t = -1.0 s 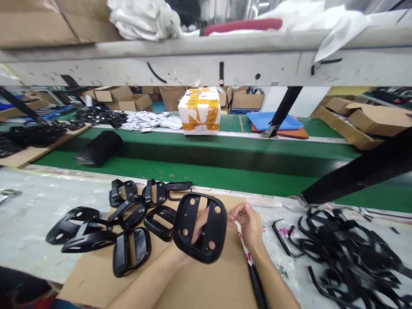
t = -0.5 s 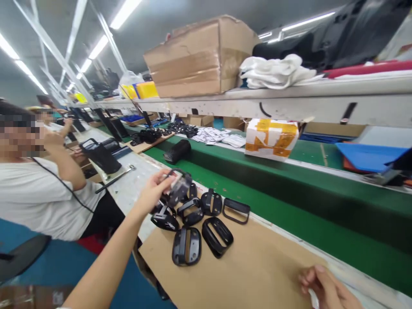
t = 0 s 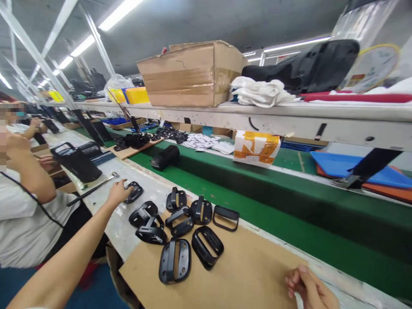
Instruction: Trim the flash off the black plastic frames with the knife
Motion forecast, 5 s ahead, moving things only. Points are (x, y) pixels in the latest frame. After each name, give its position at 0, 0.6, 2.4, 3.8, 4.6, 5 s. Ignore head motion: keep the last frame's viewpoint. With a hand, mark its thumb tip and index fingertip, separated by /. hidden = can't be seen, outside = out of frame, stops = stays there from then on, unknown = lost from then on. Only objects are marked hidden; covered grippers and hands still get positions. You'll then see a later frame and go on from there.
black plastic frame with handle: (226, 217) (231, 217) (283, 264) (267, 247) (268, 248) (265, 246)
bent black plastic strip: outside outside (298, 268) hidden hidden hidden
left hand: (139, 182)/(133, 182) (228, 216)/(234, 211) (279, 245)/(276, 241) (260, 224)/(265, 237) stops
right hand: (298, 265)/(293, 285) (301, 264)/(294, 284) (310, 262)/(299, 251) (277, 272)/(268, 262) (274, 273)/(266, 265) (281, 270)/(273, 268)

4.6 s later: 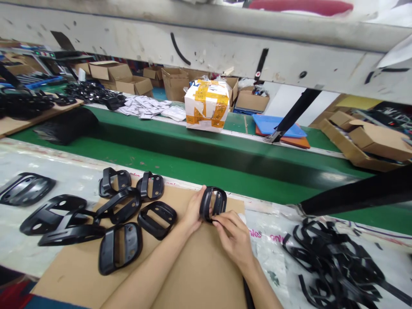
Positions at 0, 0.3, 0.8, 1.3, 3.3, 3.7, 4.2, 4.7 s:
black plastic frame with handle: (213, 203) (211, 203) (211, 202) (215, 210) (242, 209) (230, 211) (228, 212) (229, 216)
white-wrapped hammer with black grip: (248, 292) (248, 292) (248, 292) (248, 292) (248, 292) (248, 292) (244, 266) (261, 272)
right hand: (217, 222)/(211, 219) (222, 217)/(216, 219) (216, 222)/(207, 217) (228, 219)/(223, 211) unknown

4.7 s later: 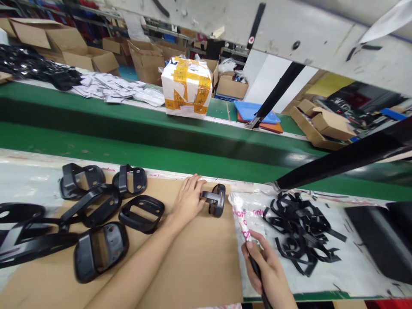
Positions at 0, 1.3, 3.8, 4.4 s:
black plastic frame with handle: (216, 200) (217, 201) (212, 207) (226, 214)
white-wrapped hammer with black grip: (248, 243) (229, 242) (232, 214) (247, 209)
left hand: (197, 197)/(206, 183) (198, 199)/(206, 183) (218, 207)/(210, 219) (211, 206)/(215, 194)
right hand: (247, 240)/(244, 234) (234, 250)/(228, 245) (221, 229)/(224, 224) (236, 210)/(241, 222)

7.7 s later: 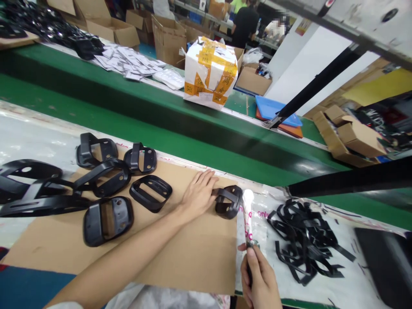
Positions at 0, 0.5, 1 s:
black plastic frame with handle: (228, 202) (206, 192) (210, 202)
right hand: (248, 247)/(240, 250) (239, 230)/(240, 224) (218, 193)/(214, 185)

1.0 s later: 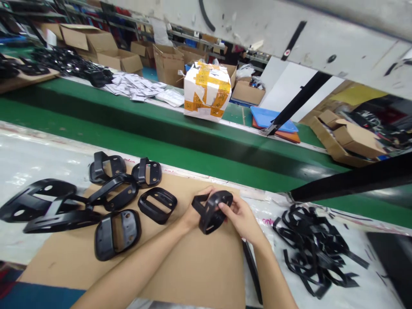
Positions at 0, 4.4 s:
black plastic frame with handle: (37, 199) (204, 243)
right hand: (221, 202)/(217, 194) (248, 253)/(231, 193)

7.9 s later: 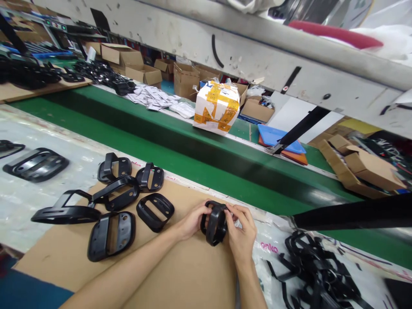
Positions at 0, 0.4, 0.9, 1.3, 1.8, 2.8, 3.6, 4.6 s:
black plastic frame with handle: (214, 222) (214, 223) (221, 226) (223, 232) (241, 229) (233, 222) (219, 219) (224, 225)
white-wrapped hammer with black grip: (244, 284) (244, 284) (244, 284) hidden hidden hidden (259, 287) hidden
left hand: (214, 210)/(214, 208) (216, 212)/(210, 213) (215, 202)/(214, 212) (215, 203)/(213, 215) (227, 221)/(224, 229) (229, 220)/(229, 219) (209, 206)/(217, 196) (208, 215)/(217, 198)
right hand: (229, 211)/(225, 205) (224, 211)/(222, 205) (236, 211)/(222, 205) (236, 213)/(223, 213) (260, 213)/(240, 209) (252, 211)/(240, 207) (254, 266)/(248, 271) unknown

